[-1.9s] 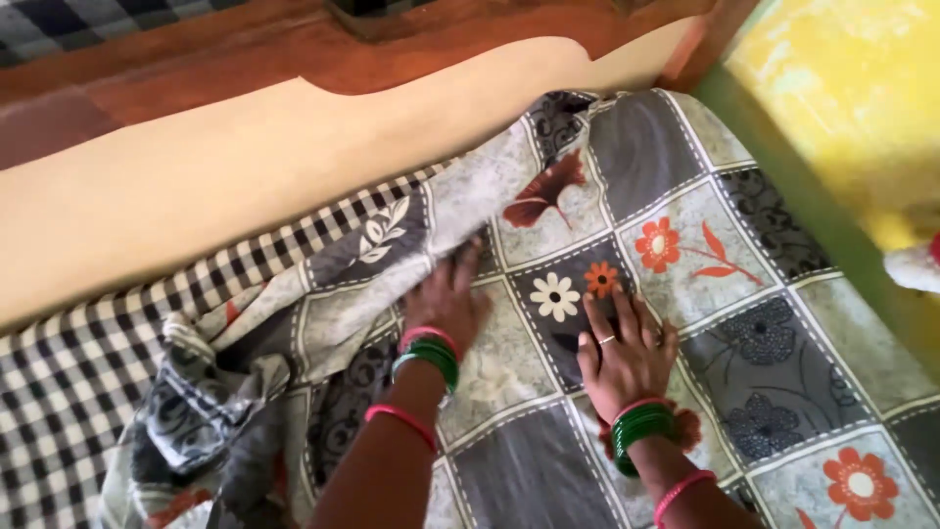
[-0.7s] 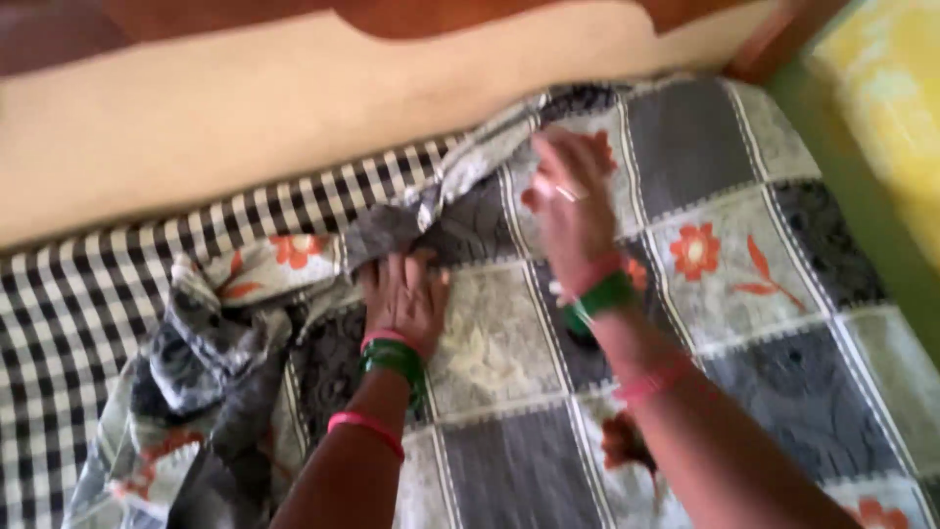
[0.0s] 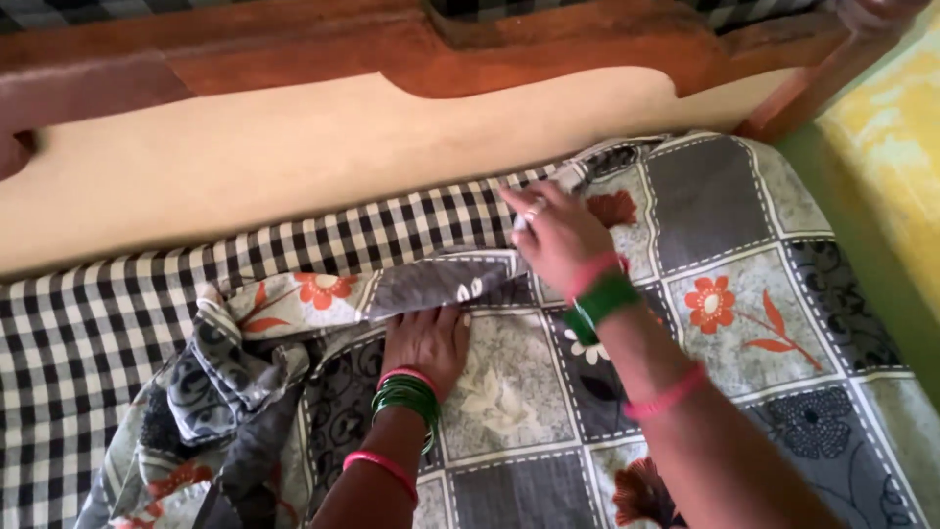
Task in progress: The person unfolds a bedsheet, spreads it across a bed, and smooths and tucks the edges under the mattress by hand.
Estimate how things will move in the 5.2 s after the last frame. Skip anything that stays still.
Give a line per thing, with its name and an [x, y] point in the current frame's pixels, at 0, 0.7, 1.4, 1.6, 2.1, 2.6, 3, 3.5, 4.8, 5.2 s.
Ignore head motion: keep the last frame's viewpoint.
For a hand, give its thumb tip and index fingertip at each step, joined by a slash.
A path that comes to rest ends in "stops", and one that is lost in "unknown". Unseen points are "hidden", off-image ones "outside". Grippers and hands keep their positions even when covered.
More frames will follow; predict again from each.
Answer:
grey floral patchwork bedsheet: [543, 375] [536, 371] [537, 339] [532, 343] [526, 345] [502, 367] [516, 370] [489, 366] [390, 371] [392, 373]
left hand: [465, 320]/[459, 320] [468, 331]/[450, 286] [385, 252]/[383, 260] [384, 262]/[377, 280] [394, 275]/[384, 290] [402, 210]/[373, 219] [415, 209]/[378, 203] [390, 230]/[374, 205] [140, 307]/[138, 272] [131, 277]/[118, 256]
right hand: [514, 238]/[511, 214] [505, 246]/[510, 236] [489, 254]/[494, 217] [488, 209]/[505, 179] [493, 220]/[503, 202] [489, 190]/[502, 186] [478, 188]/[515, 203] [493, 177]/[512, 180] [281, 302]/[251, 259] [282, 300]/[251, 257]

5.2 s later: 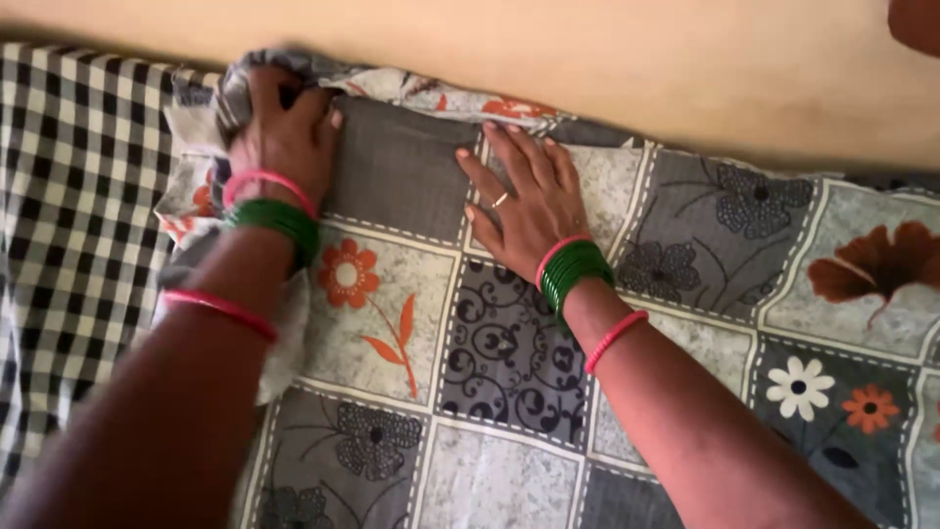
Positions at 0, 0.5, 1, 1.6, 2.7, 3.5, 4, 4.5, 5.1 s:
grey floral patchwork bedsheet: [551, 331] [554, 334] [547, 330] [536, 336] [363, 295] [284, 268] [264, 289] [254, 275] [215, 280]
left hand: [339, 126]/[334, 99] [415, 147]/[409, 102] [430, 130]/[414, 119] [366, 161]/[348, 110] [142, 155]/[38, 97] [157, 212]/[119, 154] [174, 221]/[123, 178] [60, 203]/outside [6, 161]/outside
right hand: [475, 211]/[467, 155] [474, 204]/[490, 134] [441, 147]/[478, 143] [445, 129]/[454, 119] [291, 225]/[263, 180] [299, 228]/[268, 185] [245, 203]/[213, 155] [120, 163]/[79, 106] [116, 167]/[68, 110]

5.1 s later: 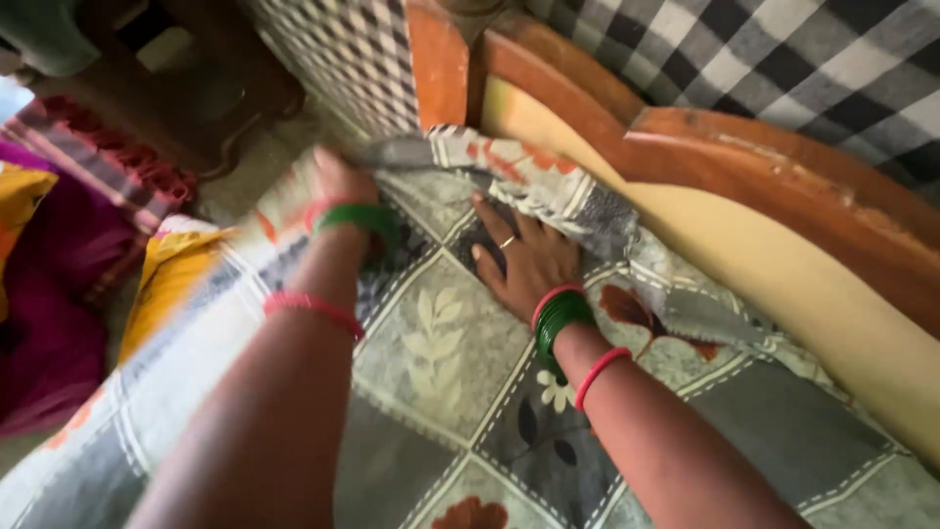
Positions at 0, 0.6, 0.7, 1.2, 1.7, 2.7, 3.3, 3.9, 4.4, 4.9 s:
grey floral patchwork bedsheet: [485, 367] [470, 384] [467, 385] [485, 375] [481, 358] [467, 350] [477, 360] [502, 367] [513, 392] [503, 382]
left hand: [354, 161]/[335, 139] [414, 182]/[383, 141] [410, 181]/[381, 141] [443, 205]/[418, 188] [427, 195]/[412, 181] [400, 90]/[371, 42] [497, 164]/[489, 135] [538, 189]/[487, 144] [526, 175]/[468, 149] [398, 98]/[382, 84]
right hand: [479, 251]/[477, 193] [474, 250]/[474, 191] [476, 250]/[474, 191] [476, 259]/[478, 203] [471, 259]/[471, 204] [521, 222]/[514, 218] [494, 181]/[498, 158] [557, 243]/[573, 214] [555, 219]/[554, 221] [579, 187]/[574, 187]

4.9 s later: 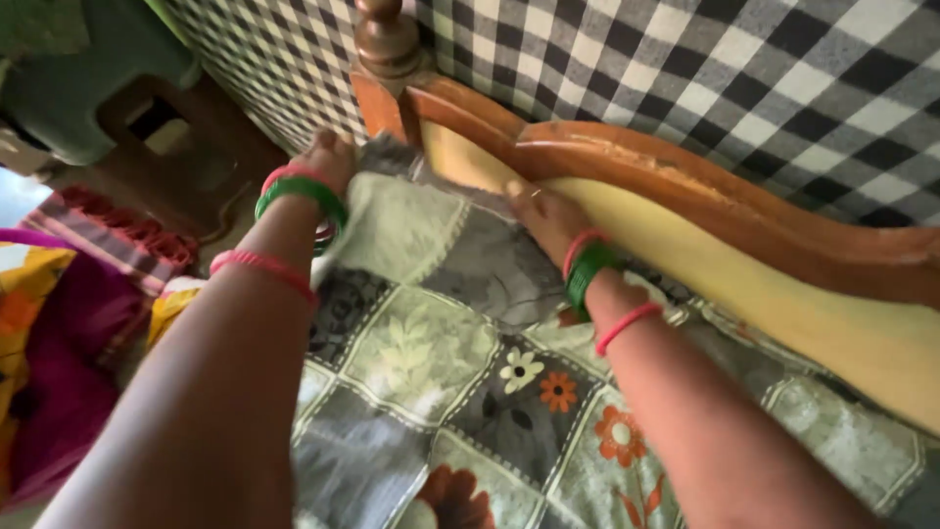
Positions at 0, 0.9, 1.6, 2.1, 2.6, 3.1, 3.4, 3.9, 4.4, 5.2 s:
grey floral patchwork bedsheet: [477, 382] [437, 420] [415, 395] [401, 398] [412, 381] [395, 387] [410, 393] [351, 478] outside outside
left hand: [360, 153]/[348, 145] [293, 386]/[269, 367] [251, 324]/[241, 328] [270, 327]/[271, 330] [281, 334]/[275, 333] [282, 324]/[261, 315] [286, 324]/[268, 310] [198, 458]/[192, 452] outside [141, 521]/[124, 505]
right hand: [509, 200]/[511, 203] [400, 303]/[384, 270] [303, 291]/[315, 279] [292, 292]/[324, 273] [324, 260]/[356, 243] [326, 207]/[356, 203] [312, 274]/[330, 268] [320, 269]/[342, 260] [191, 467]/[196, 438] [196, 449]/[206, 426]

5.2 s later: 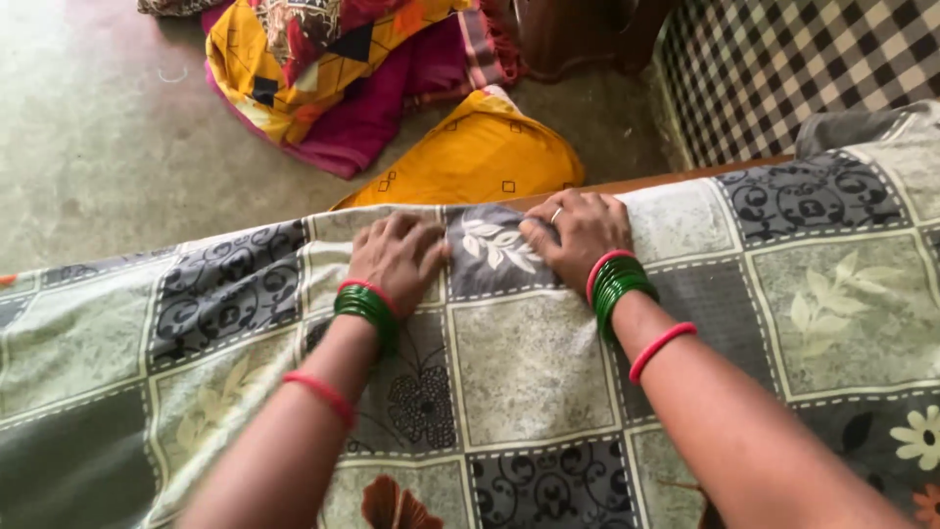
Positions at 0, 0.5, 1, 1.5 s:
grey floral patchwork bedsheet: [492, 367] [486, 358] [443, 366] [326, 387]
left hand: [434, 238]/[428, 216] [431, 228]/[421, 205] [430, 225]/[422, 200] [200, 273]/[183, 252]
right hand: [523, 226]/[532, 215] [504, 192]/[513, 186] [450, 211]/[455, 195] [449, 216]/[464, 201]

